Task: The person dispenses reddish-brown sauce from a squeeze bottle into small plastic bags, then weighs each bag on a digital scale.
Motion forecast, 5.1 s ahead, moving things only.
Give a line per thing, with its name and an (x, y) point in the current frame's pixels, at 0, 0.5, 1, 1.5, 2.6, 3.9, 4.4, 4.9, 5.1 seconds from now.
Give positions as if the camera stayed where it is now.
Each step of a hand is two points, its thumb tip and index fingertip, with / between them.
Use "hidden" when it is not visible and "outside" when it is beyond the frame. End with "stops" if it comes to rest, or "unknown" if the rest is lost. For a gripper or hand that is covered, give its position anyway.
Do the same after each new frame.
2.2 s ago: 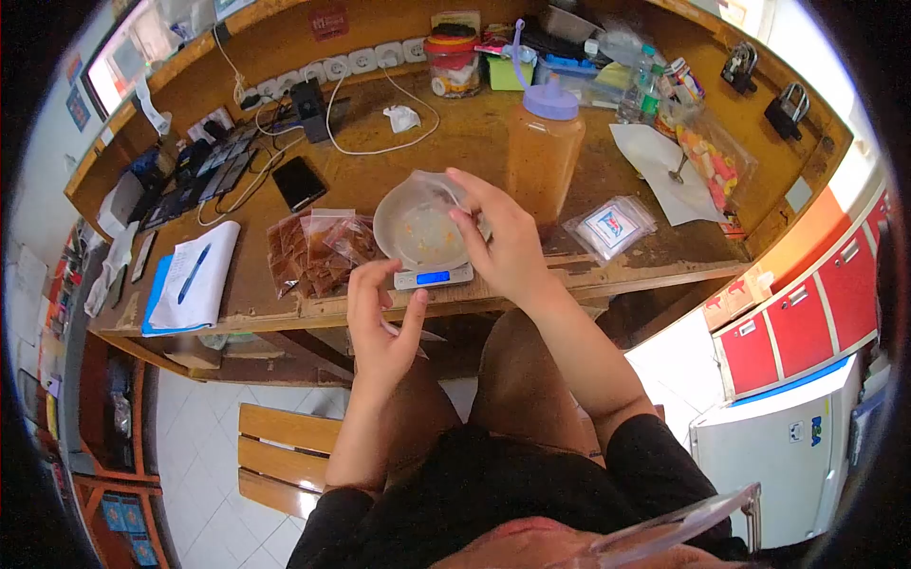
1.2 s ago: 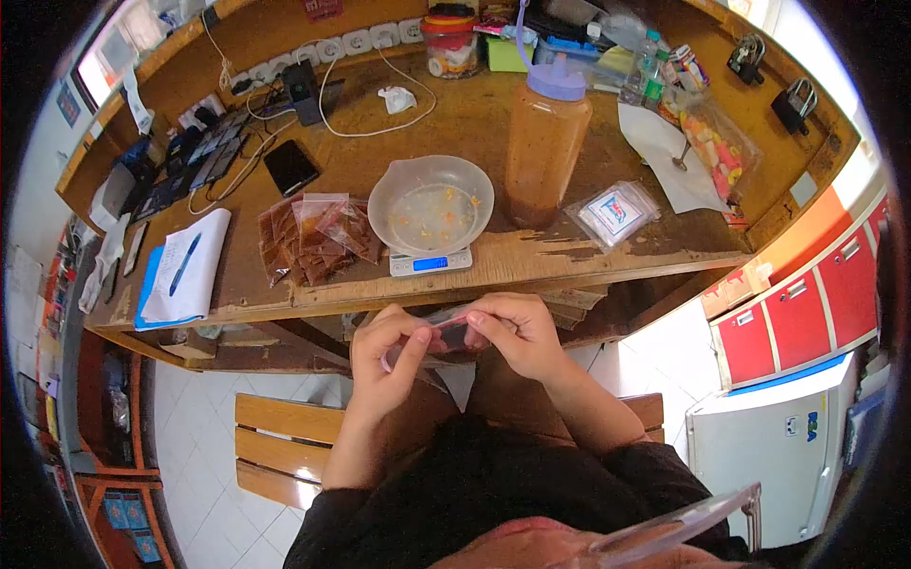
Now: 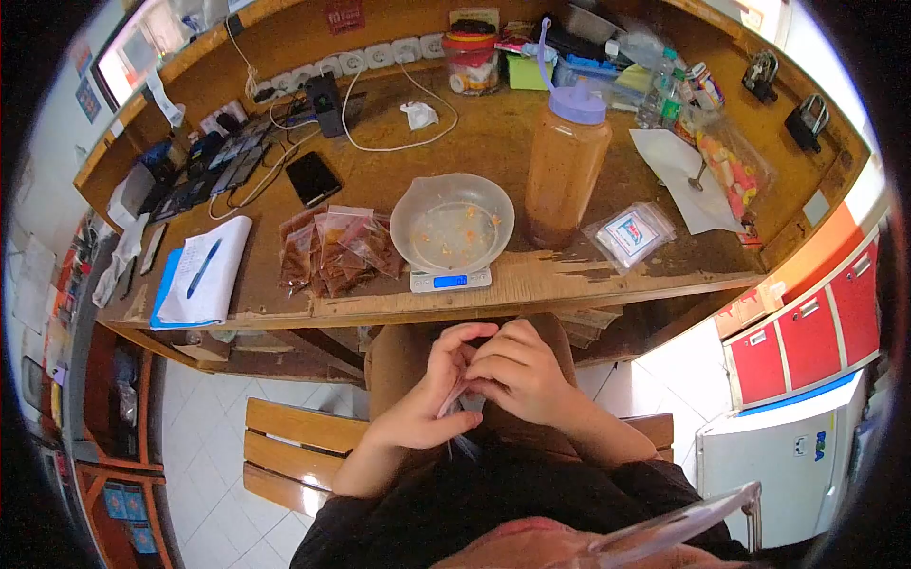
sauce squeeze bottle with purple cap: (567, 168) (567, 168) (567, 168) (567, 168) (563, 198) (572, 179) stops
small clear zip bag: (461, 405) (469, 343) (467, 346) (476, 350) (437, 352) (422, 251) stops
small clear zip bag: hidden hidden hidden hidden hidden (459, 423) (481, 371) (477, 360) (482, 373)
left hand: (476, 412)/(481, 326) (487, 374)/(480, 362) (456, 364)/(450, 372) (490, 365)/(481, 312) (438, 324)/(448, 233) (484, 404)/(485, 341) (487, 372)/(479, 365) (463, 367)/(457, 366) (475, 382)/(471, 373)
right hand: (474, 386)/(470, 371) (490, 371)/(500, 363) (494, 356)/(502, 350) (509, 316)/(519, 289) (580, 205)/(552, 180) (474, 399)/(466, 379) (490, 370)/(491, 366) (499, 366)/(503, 355) (491, 378)/(479, 360)

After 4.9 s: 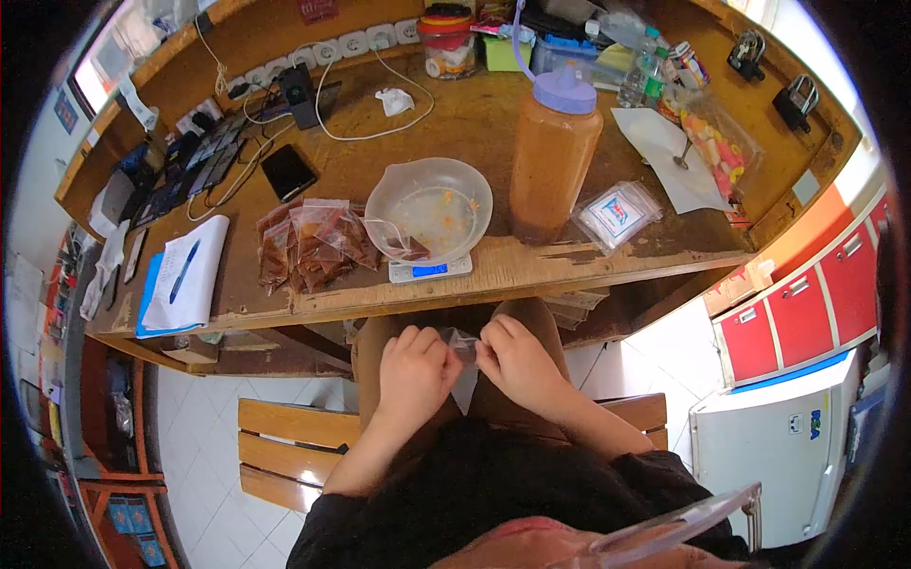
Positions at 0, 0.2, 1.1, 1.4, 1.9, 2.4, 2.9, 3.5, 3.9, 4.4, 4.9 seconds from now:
sauce squeeze bottle with purple cap: (551, 159) (551, 159) (521, 215) (541, 191) (552, 184) (554, 158) stops
small clear zip bag: (397, 242) (397, 242) (397, 242) (397, 242) (397, 242) (400, 242) (402, 243) (457, 323) (459, 353) (429, 336) (290, 216)
small clear zip bag: (461, 349) (467, 363) (422, 356) (423, 359) (439, 328) (467, 199) (478, 223) (478, 223) (478, 223) (478, 223) (471, 223)
left hand: (447, 358)/(441, 356) (460, 372)/(455, 363) (434, 347)/(421, 254) (423, 344)/(429, 248) (457, 303)/(453, 230) (489, 190)/(459, 132) (378, 251)/(383, 223) (452, 341)/(448, 327) (442, 355)/(443, 350) (400, 332)/(394, 330) (347, 240)/(316, 215)
right hand: (484, 354)/(488, 343) (476, 367)/(463, 349) (546, 205)/(519, 181) (555, 195)/(538, 187) (576, 183)/(541, 155) (526, 191)/(566, 127) (555, 250)/(599, 212) (475, 329)/(468, 324) (479, 346)/(471, 335) (462, 331)/(488, 328) (479, 219)/(476, 201)

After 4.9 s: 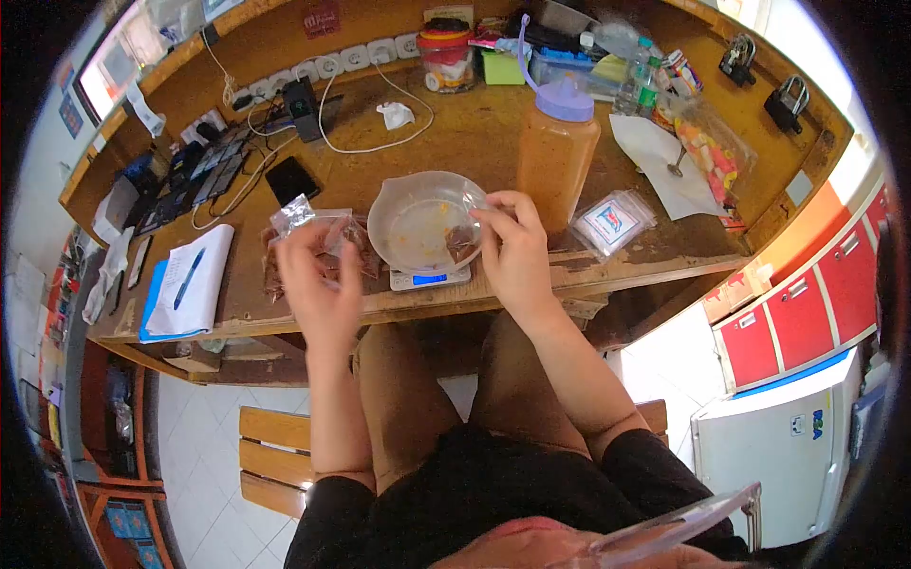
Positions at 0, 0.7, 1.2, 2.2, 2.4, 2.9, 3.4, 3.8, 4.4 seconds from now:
small clear zip bag: (468, 232) (459, 312) (459, 343) hidden hidden hidden hidden hidden hidden
small clear zip bag: hidden hidden hidden (437, 404) (447, 413) (453, 408) (468, 359) (463, 331) (452, 343)
left hand: (350, 248)/(320, 223) (443, 320)/(445, 315) (446, 343)/(444, 343) (462, 394)/(441, 306) (458, 392)/(452, 316) (456, 374)/(456, 321) (466, 368)/(464, 343) (482, 367)/(468, 360) (466, 362)/(454, 367)
right hand: (476, 228)/(474, 211) (466, 325)/(463, 299) (468, 336)/(460, 328) (451, 364)/(449, 351) (457, 385)/(450, 368) (458, 382)/(451, 369) (477, 359)/(483, 348) (474, 364)/(486, 354) (481, 357)/(475, 341)

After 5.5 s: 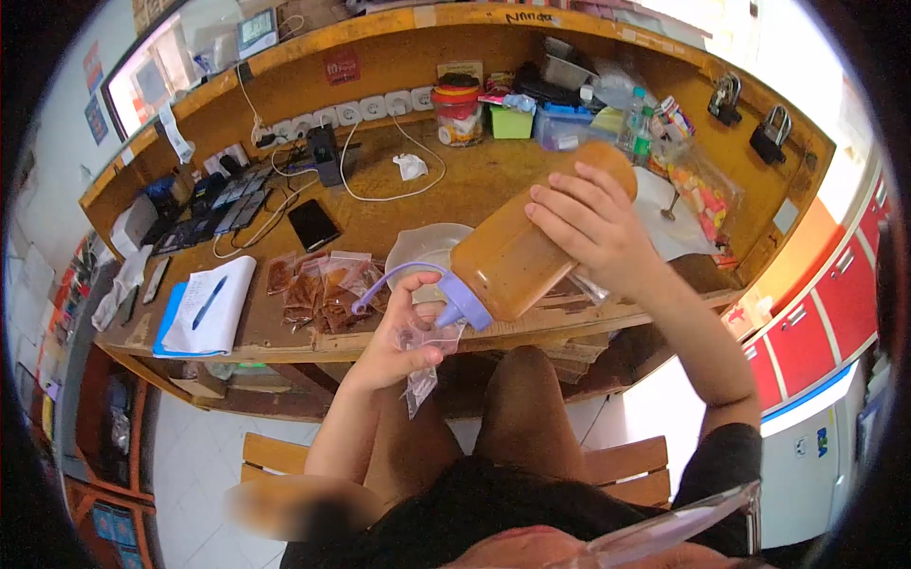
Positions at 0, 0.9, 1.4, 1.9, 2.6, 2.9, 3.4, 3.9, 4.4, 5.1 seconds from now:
sauce squeeze bottle with purple cap: (530, 242) (530, 219) (537, 210) (549, 217) (549, 217) (549, 217) (549, 217) (549, 217) (525, 227) (526, 193)
small clear zip bag: (426, 361) (419, 313) (403, 274) (398, 286) (398, 286) (398, 286) (398, 286) (398, 286) hidden hidden
small clear zip bag: hidden hidden hidden (442, 398) (452, 376) (458, 399) (450, 389) (426, 384) (417, 326) (421, 340)
left hand: (442, 354)/(432, 270) (429, 289)/(436, 236) (415, 272)/(401, 245) (452, 395)/(436, 327) (471, 404)/(464, 399) (465, 404)/(458, 409) (470, 408)/(463, 401) (455, 395)/(424, 346) (412, 331)/(415, 250) (399, 299)/(448, 251)
right hand: (559, 238)/(534, 207) (561, 235)/(530, 181) (520, 244)/(551, 198) (466, 385)/(462, 360) (474, 403)/(478, 395) (473, 405)/(483, 401) (475, 406)/(465, 387) (551, 242)/(607, 213) (539, 243)/(534, 180) (545, 200)/(509, 172)

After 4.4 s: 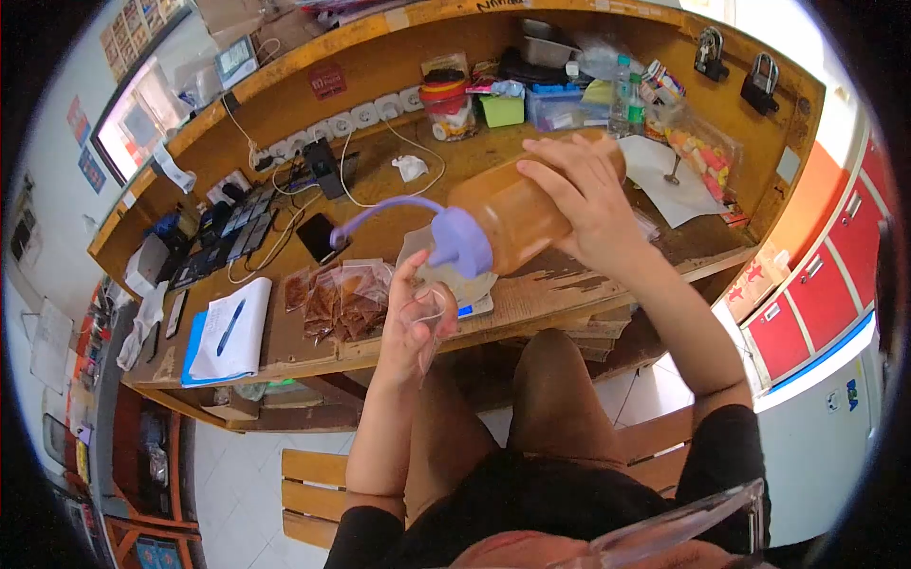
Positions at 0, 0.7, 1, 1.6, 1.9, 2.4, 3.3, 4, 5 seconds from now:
sauce squeeze bottle with purple cap: (524, 211) (517, 177) (534, 176) (547, 196) stops
small clear zip bag: hidden hidden hidden hidden (407, 290) (465, 329) (496, 380) (494, 400) (389, 363)
small clear zip bag: (431, 321) (437, 336) (450, 303) (478, 249) (488, 262) stops
left hand: (426, 327)/(421, 248) (408, 297)/(453, 244) (424, 260)/(462, 214) (496, 263)/(461, 197) (382, 300)/(388, 257) (439, 316)/(436, 310) (488, 387)/(488, 381) (475, 399)/(477, 403) (362, 356)/(365, 359)
right hand: (542, 225)/(525, 163) (537, 181)/(497, 158) (553, 177)/(520, 144) (532, 221)/(558, 172) (569, 253)/(604, 214) (468, 339)/(468, 312) (504, 385)/(498, 377) (504, 390)/(493, 386) (509, 392)/(510, 389)

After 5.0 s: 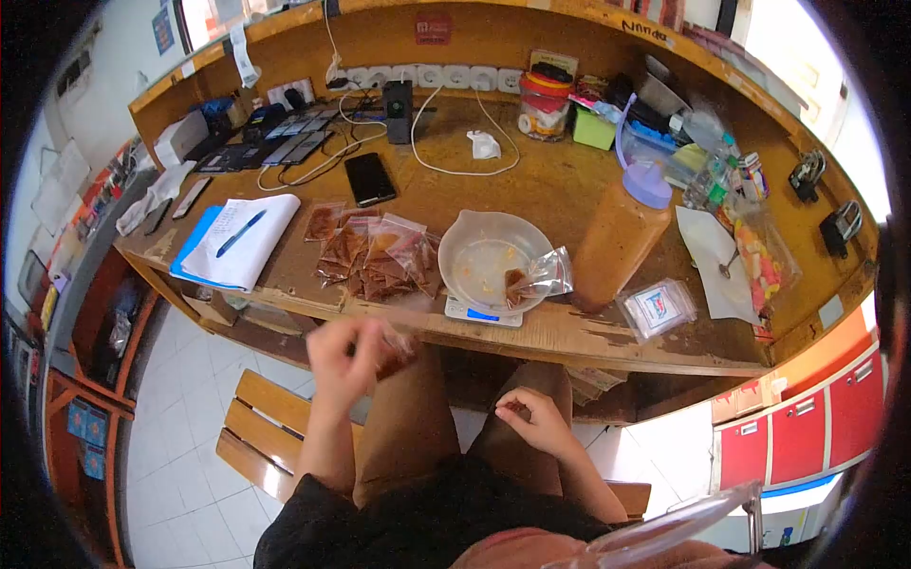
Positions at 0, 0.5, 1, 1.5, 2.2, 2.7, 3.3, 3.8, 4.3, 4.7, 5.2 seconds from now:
small clear zip bag: (397, 341) (301, 232) (342, 248) (342, 248) (342, 248) (342, 248) (342, 248) hidden hidden hidden hidden
small clear zip bag: (537, 279) (537, 279) (537, 279) (530, 271) (489, 407) (488, 409) (480, 406) (469, 426) (354, 228) hidden hidden
left hand: (374, 326)/(375, 329) (278, 219)/(283, 214) (453, 274)/(451, 259) (544, 262)/(529, 253) (492, 410)/(495, 391) (469, 401)/(476, 403) (473, 405)/(473, 404) (456, 421)/(445, 419) (344, 238)/(325, 215) (626, 383)/(648, 351) (615, 385)/(640, 347)
right hand: (500, 412)/(501, 408) (508, 415)/(515, 404) (510, 413)/(516, 402) (513, 414)/(520, 402) (499, 414)/(494, 403) (506, 405)/(493, 400) (494, 396)/(488, 388) (489, 418)/(524, 426) (674, 306)/(685, 304) (687, 319)/(685, 311) (682, 321)/(692, 297)

